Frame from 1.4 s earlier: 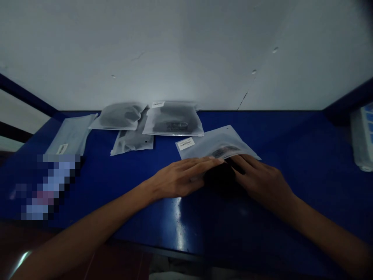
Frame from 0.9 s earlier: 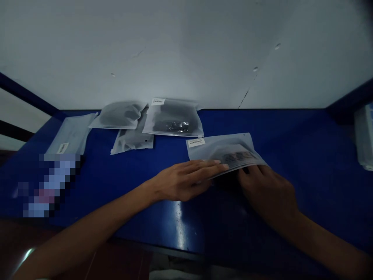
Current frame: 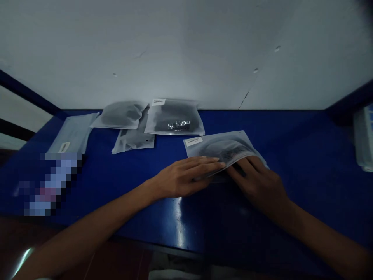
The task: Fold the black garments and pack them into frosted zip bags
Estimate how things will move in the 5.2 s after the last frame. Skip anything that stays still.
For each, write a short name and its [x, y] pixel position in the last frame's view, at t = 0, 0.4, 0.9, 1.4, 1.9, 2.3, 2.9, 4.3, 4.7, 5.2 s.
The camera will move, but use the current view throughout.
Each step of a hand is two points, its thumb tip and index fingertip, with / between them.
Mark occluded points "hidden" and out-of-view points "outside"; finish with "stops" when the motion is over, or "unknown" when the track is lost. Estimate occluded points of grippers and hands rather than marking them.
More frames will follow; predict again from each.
frosted zip bag: [225, 151] [224, 150] [225, 149] [226, 154] [227, 152] [221, 148] [214, 149] [279, 124] [285, 125] [289, 125]
frosted zip bag: [174, 117] [174, 117] [174, 117] [174, 117] [174, 117] [174, 117] [174, 117] [174, 117] [174, 117] [182, 119]
left hand: [209, 180]/[225, 167] [205, 174]/[216, 160] [194, 163]/[191, 168] [198, 168]/[194, 173] [203, 176]/[195, 176] [200, 173]/[192, 176] [189, 170]/[179, 170] [202, 180]/[211, 160] [201, 174]/[209, 154] [180, 140]/[180, 120]
right hand: [236, 165]/[225, 162] [223, 175]/[225, 158] [232, 171]/[226, 169] [212, 199]/[202, 191] [205, 191]/[199, 186] [218, 187]/[210, 181] [245, 171]/[238, 174] [286, 136]/[275, 114] [265, 144]/[264, 119] [236, 174]/[222, 161]

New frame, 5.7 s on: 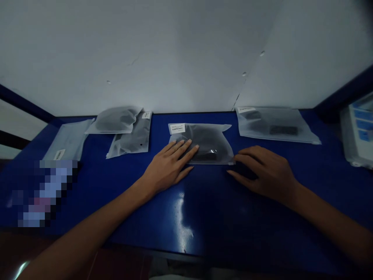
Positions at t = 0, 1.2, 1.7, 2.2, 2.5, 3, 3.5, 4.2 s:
frosted zip bag: [201, 144] [200, 141] [204, 146] [206, 149] [208, 151] [200, 151] stops
left hand: [194, 168]/[199, 147] [194, 164]/[203, 149] [186, 156]/[198, 149] [190, 162]/[202, 154] [196, 166]/[208, 160] [205, 175]/[211, 169] [208, 175]/[214, 175] [206, 172]/[211, 175]
right hand: [230, 169]/[233, 160] [232, 169]/[225, 170] [236, 168]/[237, 166] [234, 169]/[235, 172] [229, 172]/[228, 173] [231, 173]/[226, 173] [229, 178]/[221, 179] [229, 178]/[222, 180]

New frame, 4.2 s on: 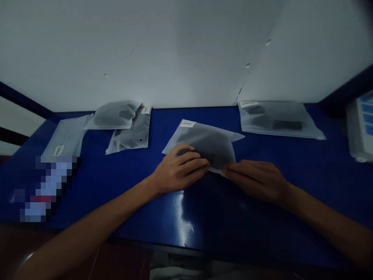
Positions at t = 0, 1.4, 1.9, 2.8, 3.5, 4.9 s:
frosted zip bag: [203, 145] [207, 143] [211, 139] [213, 141] [212, 145] [198, 121]
black garment: hidden hidden hidden [212, 145] [210, 187] [214, 173]
left hand: [206, 168]/[212, 170] [188, 167]/[182, 162] [188, 156]/[189, 155] [198, 163]/[201, 157] [196, 165]/[201, 143] [200, 182]/[209, 150]
right hand: [230, 174]/[223, 175] [239, 159]/[238, 157] [236, 179]/[223, 173] [217, 180]/[213, 161] [229, 204]/[228, 211] [221, 187]/[213, 167]

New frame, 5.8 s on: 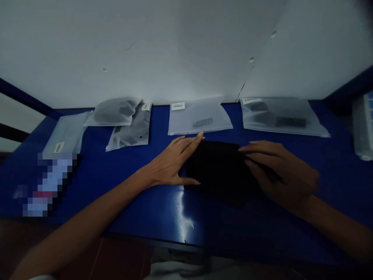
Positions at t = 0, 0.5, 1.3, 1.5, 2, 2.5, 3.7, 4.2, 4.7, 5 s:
black garment: [220, 171] [214, 186] [218, 168] [217, 160] [216, 155] [212, 157] [215, 162] [217, 164] [214, 169] [213, 163]
left hand: [201, 187]/[203, 131] [196, 192]/[216, 169] [189, 161]/[184, 147] [184, 149]/[175, 141] [179, 139]/[173, 140] [177, 136]/[172, 137] [183, 147]/[176, 152] [186, 169]/[187, 155] [177, 144]/[179, 128] [175, 136]/[179, 124]
right hand: [248, 161]/[243, 162] [234, 212]/[226, 217] [260, 150]/[249, 155] [268, 143]/[253, 143] [260, 145]/[248, 129] [255, 141]/[253, 138] [253, 139]/[259, 120] [253, 142]/[246, 138] [242, 146]/[249, 124] [240, 152]/[240, 125]

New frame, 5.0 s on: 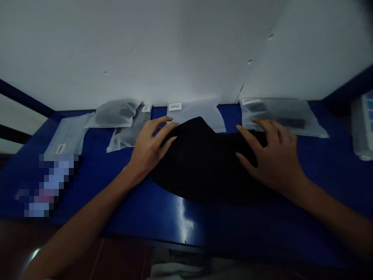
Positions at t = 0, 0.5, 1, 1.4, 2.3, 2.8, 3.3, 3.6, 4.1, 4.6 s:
black garment: [213, 163] [213, 160] [214, 159] [213, 157] [214, 156] [213, 157] [213, 159] [214, 162] [212, 166] [210, 173]
left hand: [175, 137]/[178, 125] [198, 177]/[205, 150] [177, 144]/[182, 131] [191, 177]/[197, 146] [186, 172]/[191, 171] [187, 201]/[178, 178] [187, 172]/[178, 177] [202, 184]/[204, 150] [193, 189]/[201, 151] unknown
right hand: [239, 153]/[238, 126] [227, 177]/[217, 150] [231, 179]/[219, 150] [231, 176]/[220, 148] [231, 175]/[220, 148] [231, 174]/[220, 148] [231, 174]/[220, 147] [238, 157]/[227, 144] [228, 173]/[224, 143] [223, 187]/[216, 151]

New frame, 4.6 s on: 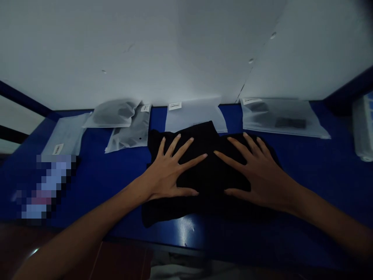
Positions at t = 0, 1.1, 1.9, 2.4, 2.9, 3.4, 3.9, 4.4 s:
black garment: [211, 174] [211, 165] [213, 167] [213, 164] [214, 175] [220, 159] [213, 155] [210, 155]
right hand: [224, 188]/[217, 152] [228, 177]/[221, 146] [232, 182]/[224, 156] [250, 199]/[247, 201] [250, 175]/[241, 172] [258, 143]/[250, 140] [252, 139]/[252, 126] [228, 170]/[218, 148]

